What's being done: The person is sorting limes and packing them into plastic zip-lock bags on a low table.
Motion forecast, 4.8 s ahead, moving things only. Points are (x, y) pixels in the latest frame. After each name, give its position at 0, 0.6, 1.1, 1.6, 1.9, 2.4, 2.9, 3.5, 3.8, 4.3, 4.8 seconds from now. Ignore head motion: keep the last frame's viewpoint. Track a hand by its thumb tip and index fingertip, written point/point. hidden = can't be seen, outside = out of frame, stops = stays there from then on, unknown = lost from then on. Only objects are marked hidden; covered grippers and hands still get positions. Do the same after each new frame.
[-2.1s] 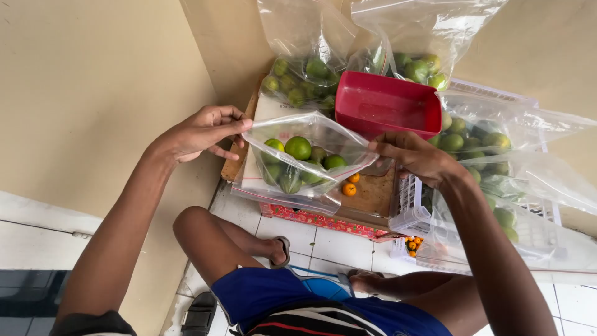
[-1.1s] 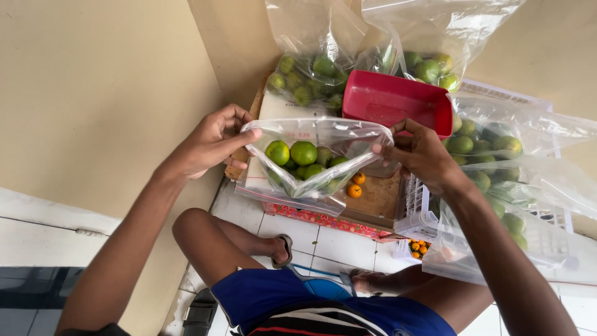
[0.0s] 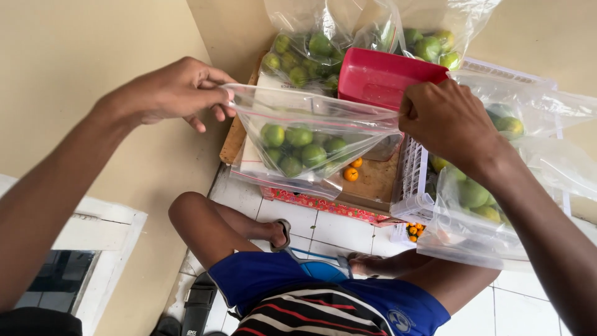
left hand: (229, 99)/(245, 101) (232, 98)/(226, 96) (220, 109)/(216, 106) (204, 84)/(203, 84) (232, 88)/(214, 94) (214, 113)/(207, 108) (230, 75)/(215, 81) (211, 112)/(211, 118) (191, 111)/(194, 118) (229, 77)/(234, 89) (240, 124)/(232, 98)
right hand: (414, 119)/(415, 130) (387, 114)/(401, 120) (407, 133)/(400, 135) (419, 105)/(413, 105) (403, 95)/(416, 120) (405, 108)/(418, 120) (403, 106)/(408, 124) (385, 110)/(389, 131) (407, 101)/(418, 131) (419, 111)/(429, 139) (409, 107)/(423, 137)

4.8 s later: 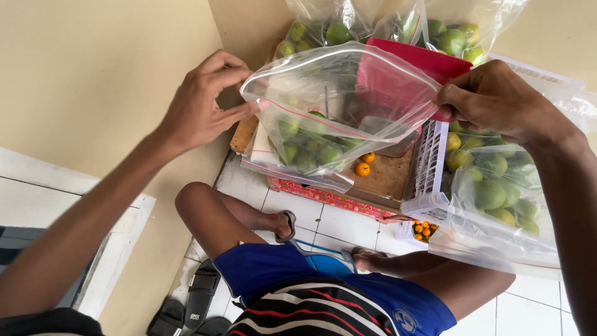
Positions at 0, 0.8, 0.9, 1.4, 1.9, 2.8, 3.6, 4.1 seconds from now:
zip-lock bag of green limes: (325, 121) (304, 127) (301, 134) (310, 127) (311, 135) (322, 147) (328, 135) (322, 137)
left hand: (264, 108)/(256, 81) (262, 89)/(280, 89) (263, 89)/(278, 94) (256, 99)/(263, 81) (265, 106)/(269, 93) (245, 112)/(234, 118) (238, 99)/(233, 100) (258, 115)/(263, 105)
right hand: (438, 99)/(450, 131) (316, 129)/(322, 61) (288, 126)/(291, 63) (287, 103)/(290, 94) (277, 89)/(283, 87) (283, 79)/(265, 87) (421, 116)/(412, 119) (427, 99)/(424, 105)

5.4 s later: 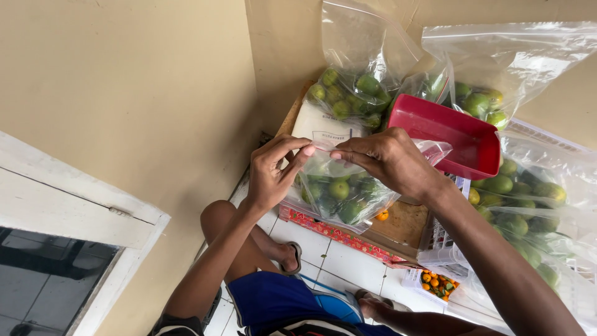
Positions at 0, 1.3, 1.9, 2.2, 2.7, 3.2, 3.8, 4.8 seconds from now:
left hand: (310, 148)/(315, 147) (322, 148)/(324, 151) (323, 150)/(325, 152) (324, 151)/(326, 155) (328, 152)/(329, 151) (327, 153)/(325, 156) (321, 147)/(327, 150) (340, 152)/(346, 150)
right hand: (337, 152)/(330, 155) (331, 152)/(331, 152) (332, 151)/(332, 152) (336, 153)/(333, 150) (341, 153)/(337, 151) (343, 157)/(338, 153) (353, 151)/(348, 150) (363, 156)/(365, 153)

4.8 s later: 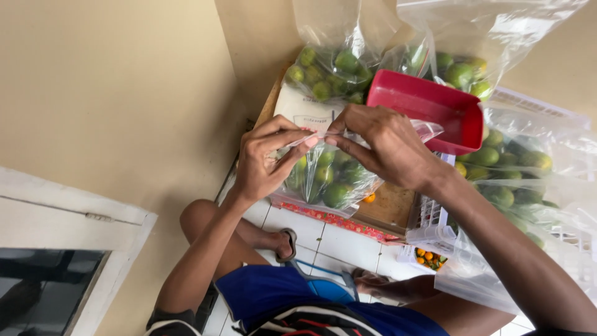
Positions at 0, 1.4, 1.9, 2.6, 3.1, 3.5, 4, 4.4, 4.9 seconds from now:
left hand: (311, 141)/(318, 137) (295, 140)/(302, 135) (292, 140)/(297, 135) (282, 134)/(289, 132) (281, 136)/(288, 132) (281, 138)/(288, 133) (279, 140)/(288, 137) stops
right hand: (338, 143)/(340, 139) (374, 141)/(379, 142) (387, 141)/(390, 143) (417, 145)/(417, 147) (428, 150)/(432, 141) (435, 152)/(439, 143) (446, 158)/(447, 147) (450, 158)/(453, 148) (453, 157)/(460, 151)

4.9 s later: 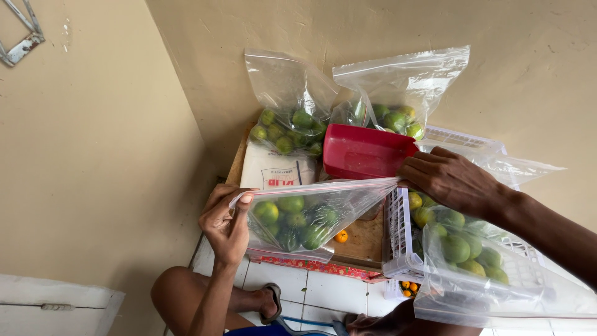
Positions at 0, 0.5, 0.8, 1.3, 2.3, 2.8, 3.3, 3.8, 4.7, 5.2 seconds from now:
zip-lock bag of green limes: (298, 215) (299, 216) (294, 213) (294, 208) (283, 241) (297, 276) (267, 186) (257, 144) (285, 127) (287, 133)
left hand: (247, 194)/(253, 189) (260, 194)/(267, 198) (265, 183)/(269, 184) (265, 166)/(269, 163) (125, 218)/(131, 207) (140, 278)/(219, 226) (225, 283)/(192, 194) (242, 203)/(232, 157) (272, 164)/(249, 131) (276, 171)/(253, 135)
right hand: (401, 186)/(406, 180) (406, 192)/(408, 186) (414, 195)/(402, 177) (326, 180)/(324, 173) (289, 203)/(297, 205) (321, 204)/(367, 213) (212, 90)/(274, 96) (256, 79)/(288, 84) (305, 75)/(316, 68) (317, 80)/(292, 57)

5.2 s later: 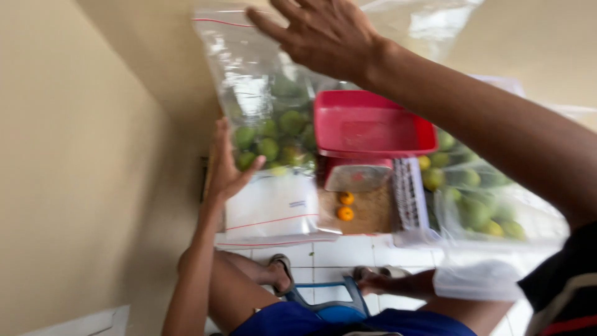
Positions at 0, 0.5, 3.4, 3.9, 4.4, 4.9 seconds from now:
zip-lock bag of green limes: (266, 117) (306, 197) stops
zip-lock bag of green and yellowish limes: (483, 213) (483, 213) (470, 176) (488, 176) (484, 175) (494, 193)
zip-lock bag of dark green and yellow limes: (489, 135) (489, 135) hidden hidden (489, 109) (524, 111)
left hand: (261, 160)/(224, 121) (256, 159)/(204, 134) unknown
right hand: (292, 40)/(253, 12) (552, 325)/(527, 210) (503, 140)/(525, 129) (517, 151)/(537, 140) (528, 122)/(533, 113) (559, 172)/(554, 162)

